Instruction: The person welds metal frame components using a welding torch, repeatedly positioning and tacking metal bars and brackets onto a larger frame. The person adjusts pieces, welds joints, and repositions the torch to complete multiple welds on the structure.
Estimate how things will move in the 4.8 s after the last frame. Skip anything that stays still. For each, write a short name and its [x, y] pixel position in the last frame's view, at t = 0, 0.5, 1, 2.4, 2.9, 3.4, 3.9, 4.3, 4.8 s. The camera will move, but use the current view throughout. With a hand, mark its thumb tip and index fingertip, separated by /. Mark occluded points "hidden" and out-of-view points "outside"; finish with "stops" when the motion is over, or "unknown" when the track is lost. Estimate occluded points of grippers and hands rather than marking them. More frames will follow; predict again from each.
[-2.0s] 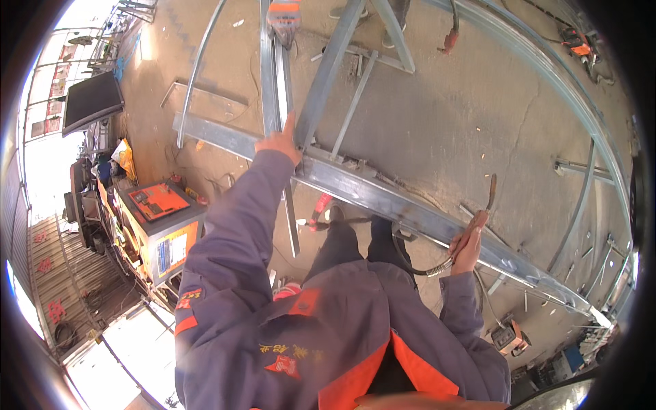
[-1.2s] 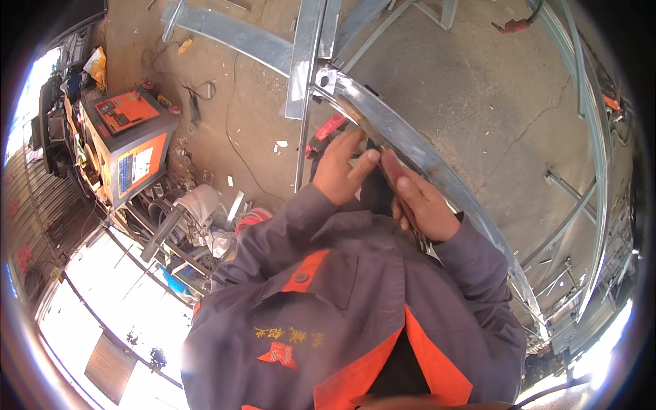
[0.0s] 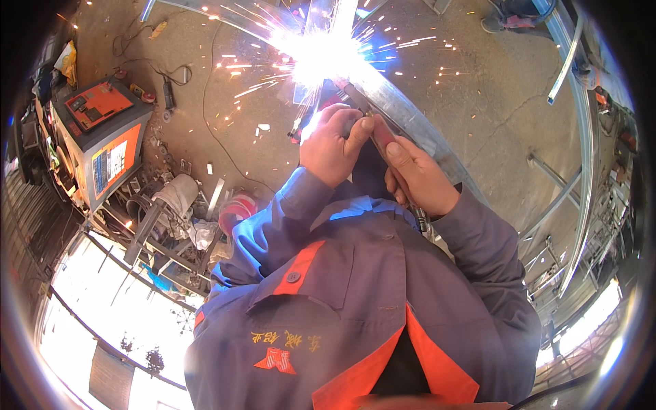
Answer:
red-handled welding torch: [382, 134] [383, 135] [382, 133] [441, 162] [496, 319] [488, 382] [534, 279] [525, 249] [524, 245]
left hand: [372, 122]/[357, 115] [373, 125]/[358, 121] [369, 122]/[358, 118] [362, 167]/[356, 165] [370, 222]/[369, 216] [426, 239]/[432, 225] [472, 231]/[485, 218] stops
right hand: [390, 143]/[374, 148] [393, 144]/[377, 152] [391, 144]/[376, 152] [446, 179]/[430, 160] [491, 320]/[481, 307] [487, 381]/[490, 372] [534, 279]/[528, 274] [520, 249]/[520, 248] [515, 246]/[524, 247]

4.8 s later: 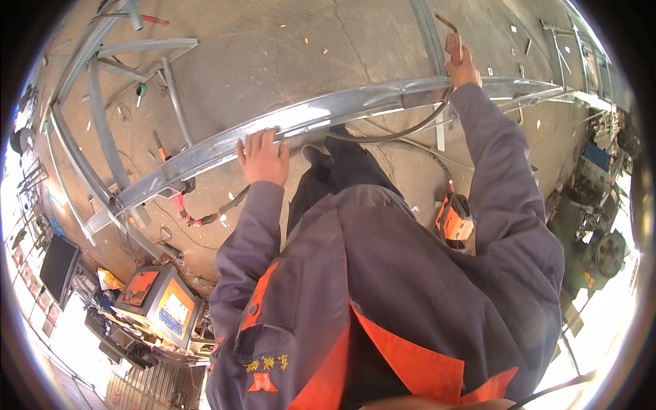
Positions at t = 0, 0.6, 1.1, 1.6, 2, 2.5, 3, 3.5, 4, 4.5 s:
long flat steel bar: [504, 113] [504, 113] [504, 113] [504, 113] [504, 113] [504, 113] [504, 113] [504, 113] [518, 120] [523, 145]
flat steel bar: [479, 112] [479, 112] [479, 112] [479, 112] [479, 112] [488, 110] [499, 108] [513, 108] stops
left hand: [284, 145]/[275, 131] [284, 145]/[273, 128] [304, 144]/[283, 125] [346, 127]/[330, 104] [359, 129]/[346, 102] [437, 128]/[429, 103] [463, 144]/[462, 121] [450, 154]/[448, 131] [446, 158]/[441, 137] [452, 157]/[447, 138]
right hand: [447, 63]/[464, 49] [445, 73]/[455, 54] [450, 75]/[455, 54] [489, 113]/[498, 109] [536, 86]/[549, 93] [526, 91]/[531, 95] [529, 84]/[536, 86] [550, 87]/[558, 85] [552, 107]/[553, 106] [551, 140]/[548, 139]

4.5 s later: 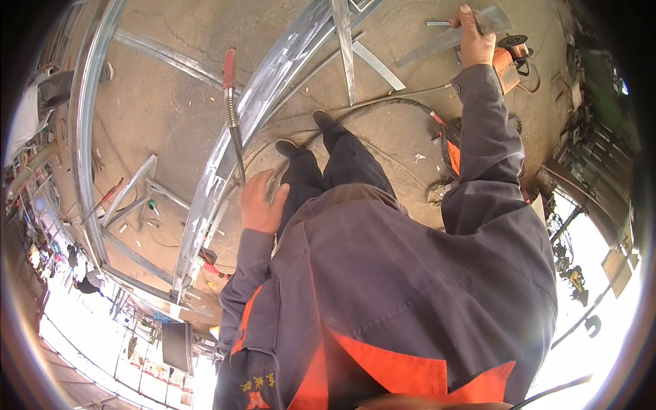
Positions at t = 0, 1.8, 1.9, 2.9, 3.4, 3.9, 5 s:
long flat steel bar: [451, 38] [377, 124] [371, 126] [330, 237] [395, 284] [444, 377] [196, 172]
left hand: [285, 187]/[271, 171] [408, 229]/[401, 206] [394, 239]/[390, 217] [246, 324]/[279, 315] [299, 272]/[307, 252] [386, 215]/[384, 194] [186, 151]/[194, 158]
right hand: [462, 10]/[459, 12] [534, 211]/[531, 210] [534, 203]/[531, 203] [565, 170]/[561, 162] [628, 214]/[631, 200] unknown

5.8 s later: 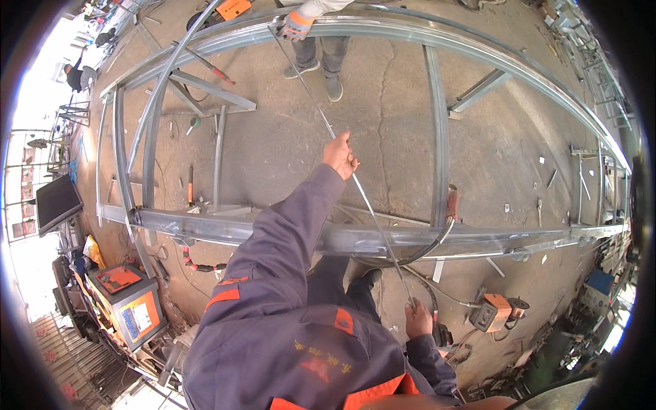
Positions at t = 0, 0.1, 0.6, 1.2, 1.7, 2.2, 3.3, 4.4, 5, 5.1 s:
long flat steel bar: [354, 176] [353, 173] [349, 164] [352, 174] [362, 210] [360, 217] [388, 275] [411, 239] stops
left hand: [346, 132]/[347, 143] [345, 130]/[346, 140] [339, 121]/[341, 132] [333, 116]/[332, 127] [328, 118]/[330, 131] [339, 199]/[335, 190] [350, 352]/[346, 343] [402, 342]/[396, 336] [490, 327]/[487, 320] [492, 325]/[489, 319]
right hand: [408, 307]/[413, 299] [408, 304]/[412, 296] [403, 299]/[408, 290] [399, 298]/[403, 290] [394, 298]/[399, 289] [396, 293]/[404, 282] [407, 310]/[414, 293] [435, 346]/[436, 339] [463, 350]/[459, 347] [465, 349]/[461, 346]

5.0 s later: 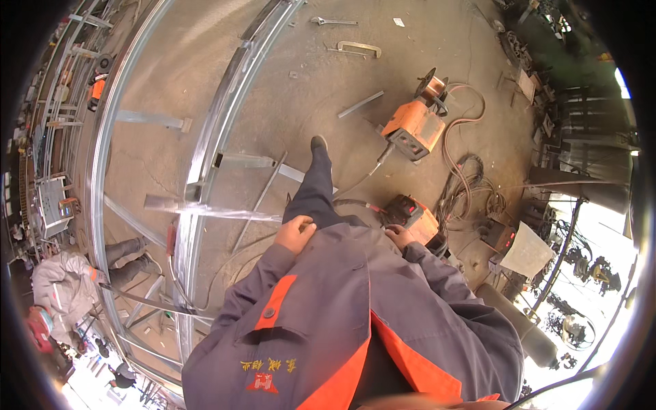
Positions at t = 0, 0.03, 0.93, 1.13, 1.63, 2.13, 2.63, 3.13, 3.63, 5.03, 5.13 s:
shiny square metal plate: [294, 75] [294, 75] [294, 75] [294, 75] [287, 83] [288, 84] [354, 66] [380, 30] [386, 15] outside outside
dull square metal plate: hidden hidden [292, 25] [292, 25] [292, 25] [292, 25] [292, 25] [292, 25] [292, 25] outside outside
left hand: [313, 226]/[310, 221] [314, 220]/[310, 216] [322, 88]/[315, 89] [312, 80]/[300, 81] [295, 85]/[281, 82] [294, 86]/[282, 85] [352, 63]/[352, 67] [361, 27]/[363, 35] [294, 30]/[291, 34] outside outside
right hand: [385, 231]/[387, 228] [386, 228]/[387, 225] [373, 120]/[378, 114] [368, 107]/[374, 104] [362, 82]/[365, 80] [363, 83]/[367, 81] [370, 75]/[374, 80] [385, 33]/[381, 36] [395, 17]/[390, 18] outside outside

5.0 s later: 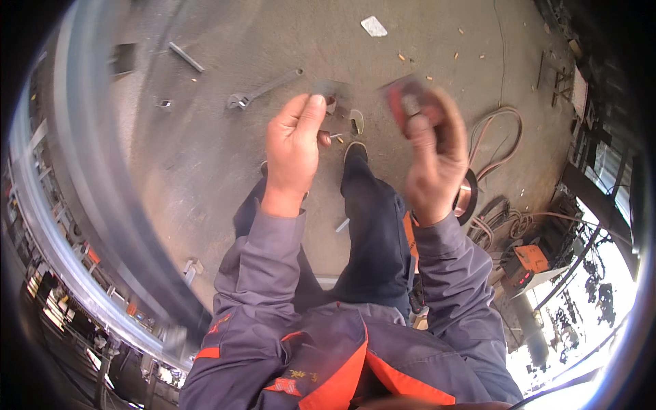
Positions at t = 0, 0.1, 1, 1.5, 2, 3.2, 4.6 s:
long flat steel bar: hidden hidden hidden hidden [294, 398] [294, 398] [282, 383]
shiny square metal plate: [410, 102] [401, 146] outside outside outside [295, 397] [283, 387]
dull square metal plate: [333, 98] [339, 112] outside outside outside outside [281, 390]
left hand: [316, 97]/[330, 100] [319, 109]/[338, 114] outside outside outside/[293, 409] outside [275, 392]/[277, 386]
right hand: [406, 127]/[420, 98] [417, 152]/[423, 110] outside outside outside/[268, 409] [294, 399]/[292, 395] [280, 388]/[278, 384]

